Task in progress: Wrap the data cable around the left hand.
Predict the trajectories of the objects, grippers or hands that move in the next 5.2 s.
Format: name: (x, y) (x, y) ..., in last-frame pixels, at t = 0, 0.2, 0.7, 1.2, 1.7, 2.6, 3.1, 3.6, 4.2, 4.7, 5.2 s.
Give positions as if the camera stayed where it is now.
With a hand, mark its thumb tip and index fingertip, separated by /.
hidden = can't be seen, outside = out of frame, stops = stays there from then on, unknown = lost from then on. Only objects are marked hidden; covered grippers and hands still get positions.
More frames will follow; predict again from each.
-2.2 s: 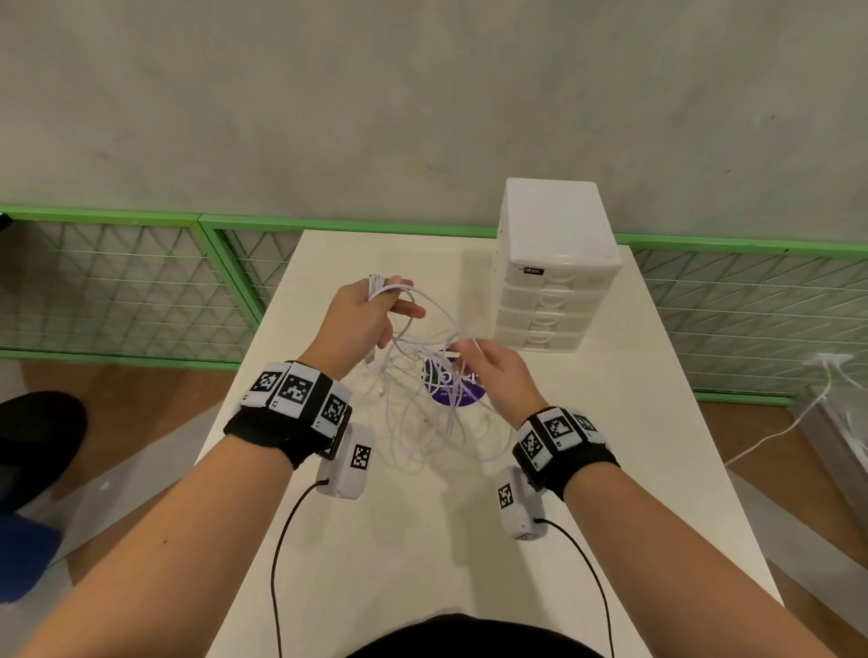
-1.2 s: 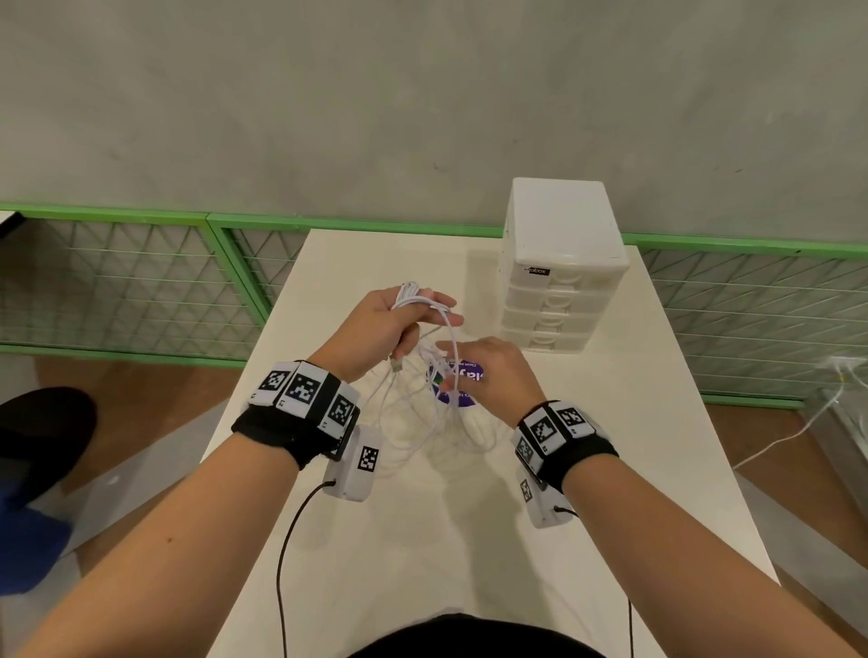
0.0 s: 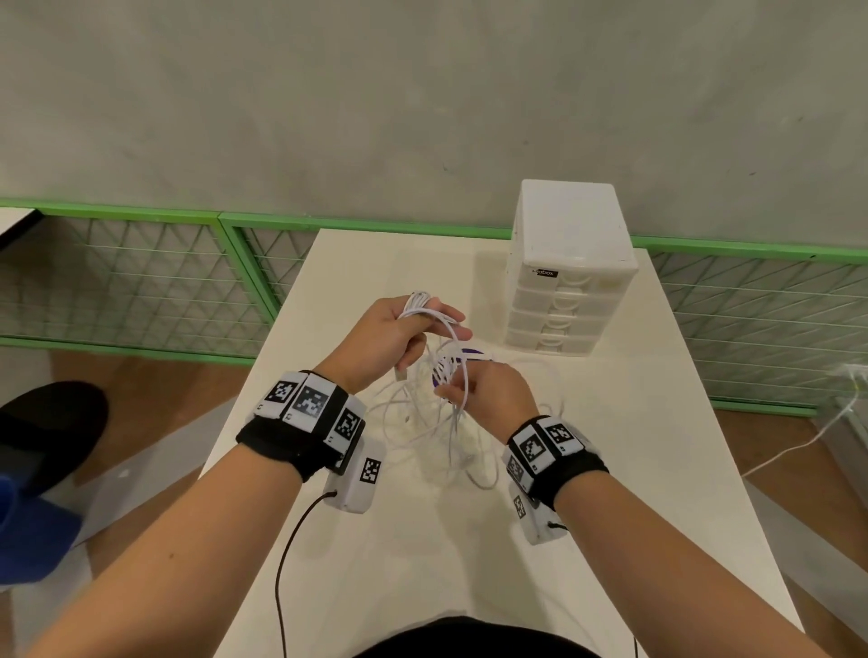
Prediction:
white data cable: (437, 387) (434, 382) (438, 382) (449, 391) (441, 395) (439, 394) (441, 398) (426, 413) (432, 378) (431, 374) (437, 382)
left hand: (432, 307)/(455, 325) (422, 325)/(450, 339) (388, 344)/(410, 347) (355, 391)/(370, 394) (406, 360)/(406, 391) (407, 356)/(408, 404) (396, 363)/(402, 409) (389, 383)/(395, 421) (414, 369)/(419, 382) (361, 352)/(356, 351) (387, 360)/(388, 355)
right hand: (437, 388)/(459, 398) (455, 394)/(467, 395) (482, 362)/(468, 363) (522, 377)/(516, 387) (469, 360)/(491, 373) (453, 437)/(467, 406) (493, 365)/(489, 378) (464, 438)/(472, 408) (485, 392)/(474, 385) (478, 400)/(476, 389) (488, 413)/(471, 404)

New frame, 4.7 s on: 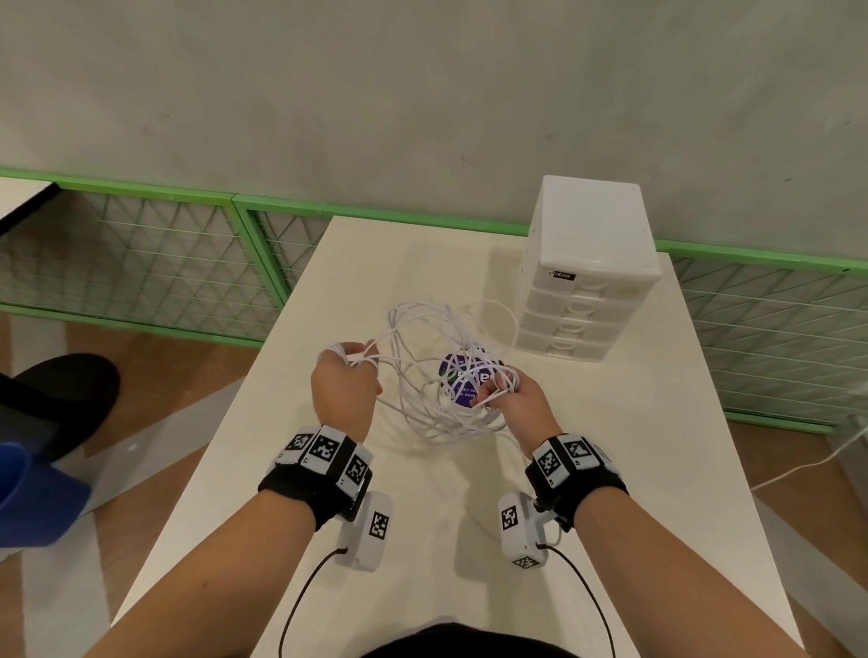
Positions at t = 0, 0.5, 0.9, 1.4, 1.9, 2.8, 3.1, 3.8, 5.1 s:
white data cable: (438, 374) (444, 383) (443, 387) (447, 400) (444, 399) (439, 390) (434, 392) (433, 415) (435, 437)
left hand: (368, 348)/(363, 346) (394, 358)/(395, 353) (391, 362)/(400, 358) (424, 356)/(422, 364) (410, 368)/(418, 368) (405, 337)/(375, 362) (454, 348)/(439, 327) (464, 367)/(462, 325) (414, 314)/(405, 339)
right hand: (485, 404)/(483, 393) (495, 417)/(478, 408) (490, 415)/(482, 382) (447, 329)/(444, 354) (469, 330)/(471, 357) (536, 337)/(534, 330) (462, 361)/(446, 351) (443, 378)/(448, 394) (486, 419)/(477, 427)

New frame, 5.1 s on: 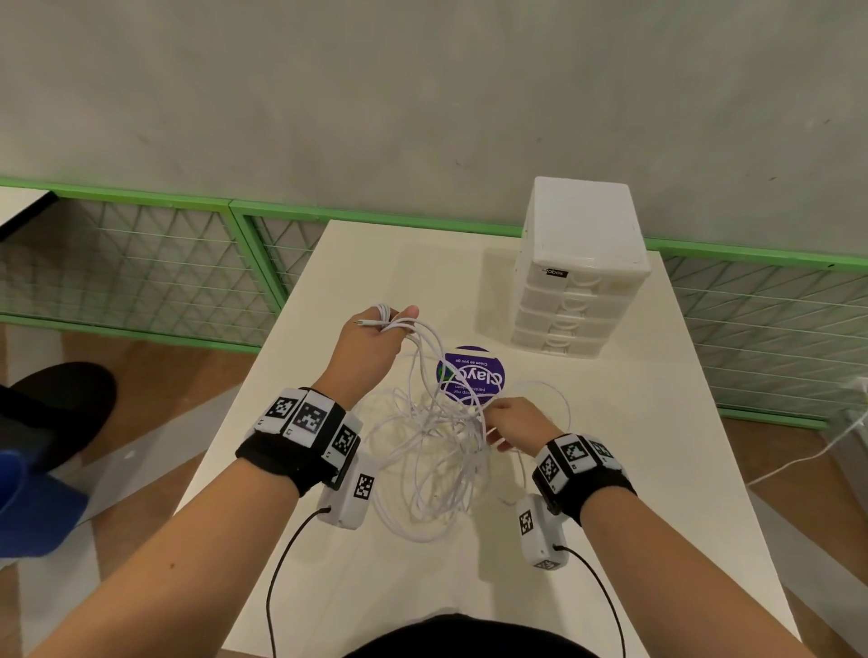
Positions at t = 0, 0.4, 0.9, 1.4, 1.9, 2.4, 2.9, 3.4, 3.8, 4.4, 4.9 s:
white data cable: (434, 431) (436, 414) (429, 418) (450, 402) (447, 412) (438, 415) (438, 425) (437, 421) (426, 407) (427, 388) (434, 379)
left hand: (412, 311)/(403, 335) (367, 302)/(364, 317) (392, 320)/(391, 324) (377, 324)/(368, 333) (356, 319)/(340, 365) (384, 320)/(361, 362) (450, 382)/(419, 413) (432, 410)/(410, 419) (393, 396)/(380, 402) (411, 389)/(410, 393) (420, 381)/(416, 394)
right hand: (483, 414)/(474, 422) (533, 396)/(527, 407) (491, 402)/(487, 399) (522, 392)/(516, 393) (516, 385)/(521, 399) (493, 390)/(494, 386) (458, 393)/(460, 405) (451, 385)/(454, 393) (527, 345)/(528, 351) (516, 376)/(516, 362) (473, 346)/(470, 352)

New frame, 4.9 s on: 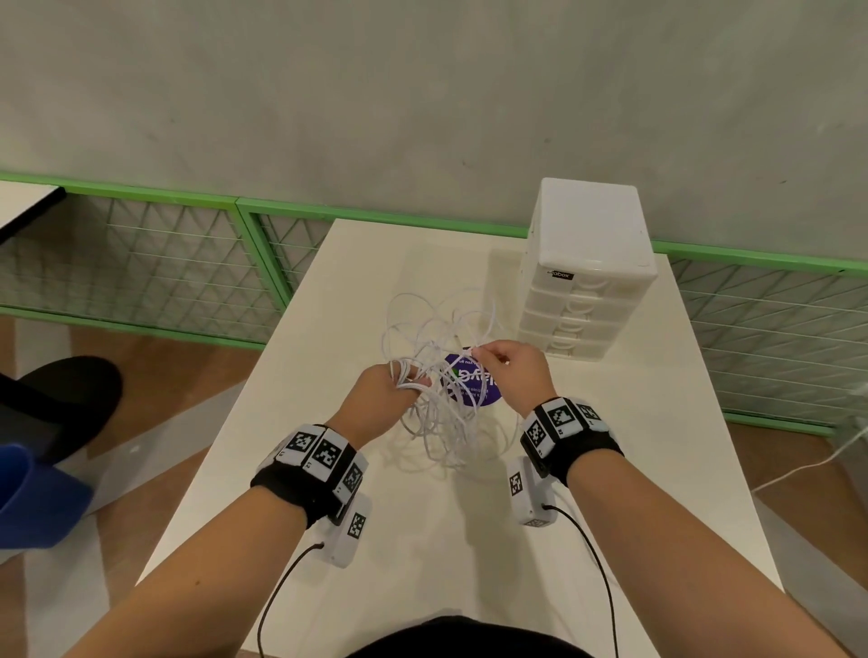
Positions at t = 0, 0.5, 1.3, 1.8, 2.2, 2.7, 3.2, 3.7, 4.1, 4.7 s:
left hand: (423, 382)/(419, 395) (391, 354)/(394, 363) (397, 349)/(411, 354) (404, 323)/(404, 342) (422, 351)/(410, 351) (422, 360)/(416, 350) (415, 340)/(417, 337) (416, 328)/(410, 338) (370, 299)/(384, 316) (427, 330)/(416, 347)
right hand: (477, 348)/(474, 354) (552, 384)/(558, 370) (483, 409)/(475, 402) (444, 407)/(441, 403) (450, 403)/(444, 399) (439, 391)/(432, 395) (453, 389)/(448, 398) (439, 351)/(439, 339) (486, 370)/(477, 353) (437, 341)/(436, 361)

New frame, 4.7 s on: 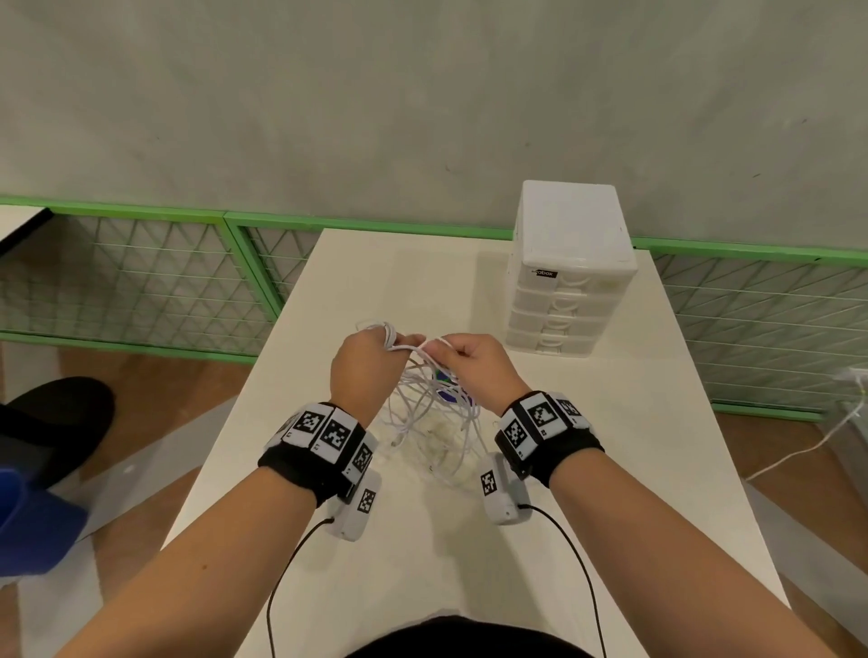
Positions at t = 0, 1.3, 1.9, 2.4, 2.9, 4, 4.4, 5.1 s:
white data cable: (427, 389) (407, 390) (404, 391) (429, 397) (439, 392) (427, 365) (444, 375) (457, 393)
left hand: (416, 332)/(406, 349) (379, 365)/(370, 371) (371, 344)/(355, 371) (463, 405)/(438, 400) (450, 394)/(428, 396) (450, 277)/(418, 302) (435, 281)/(399, 304) (437, 326)/(399, 330)
right hand: (426, 341)/(425, 361) (481, 300)/(470, 272) (472, 328)/(453, 340) (436, 291)/(413, 294) (505, 267)/(484, 260) (405, 354)/(403, 353) (455, 389)/(444, 360) (474, 385)/(486, 357)

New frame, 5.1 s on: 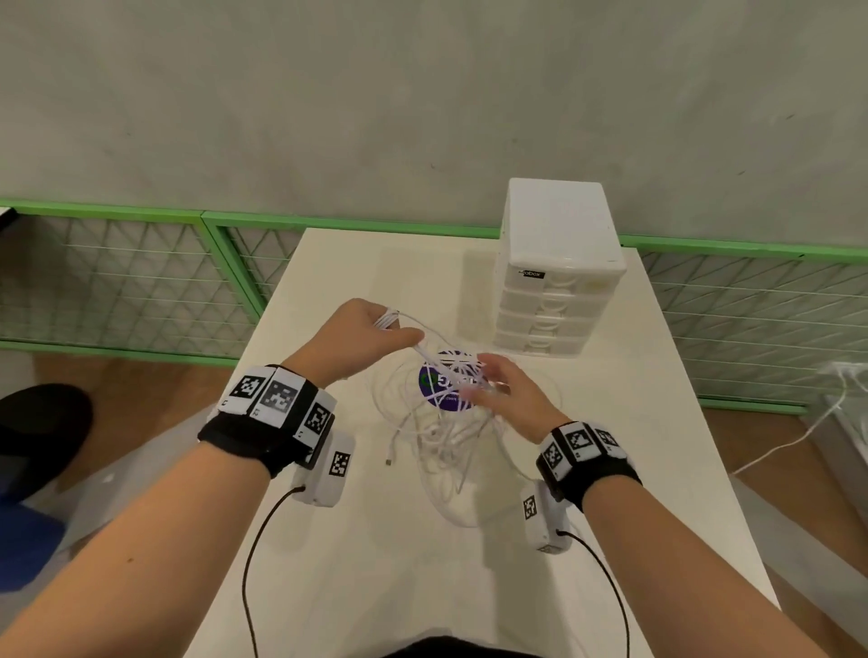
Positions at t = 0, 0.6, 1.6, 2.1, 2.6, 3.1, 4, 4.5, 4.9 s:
white data cable: (442, 400) (427, 404) (425, 394) (426, 401) (428, 403) (436, 391) (445, 378) (448, 422) (444, 417)
left hand: (421, 332)/(380, 337) (402, 344)/(384, 377) (389, 358)/(356, 374) (407, 345)/(380, 375) (428, 356)/(389, 371) (411, 319)/(424, 336) (398, 391)/(383, 383) (431, 422)/(387, 438) (440, 396)/(403, 409)
right hand: (461, 391)/(473, 361) (465, 390)/(466, 392) (480, 367)/(461, 338) (445, 374)/(450, 375) (437, 380)/(438, 376) (478, 389)/(476, 409) (520, 312)/(512, 318) (498, 361)/(499, 316) (435, 450)/(439, 427)

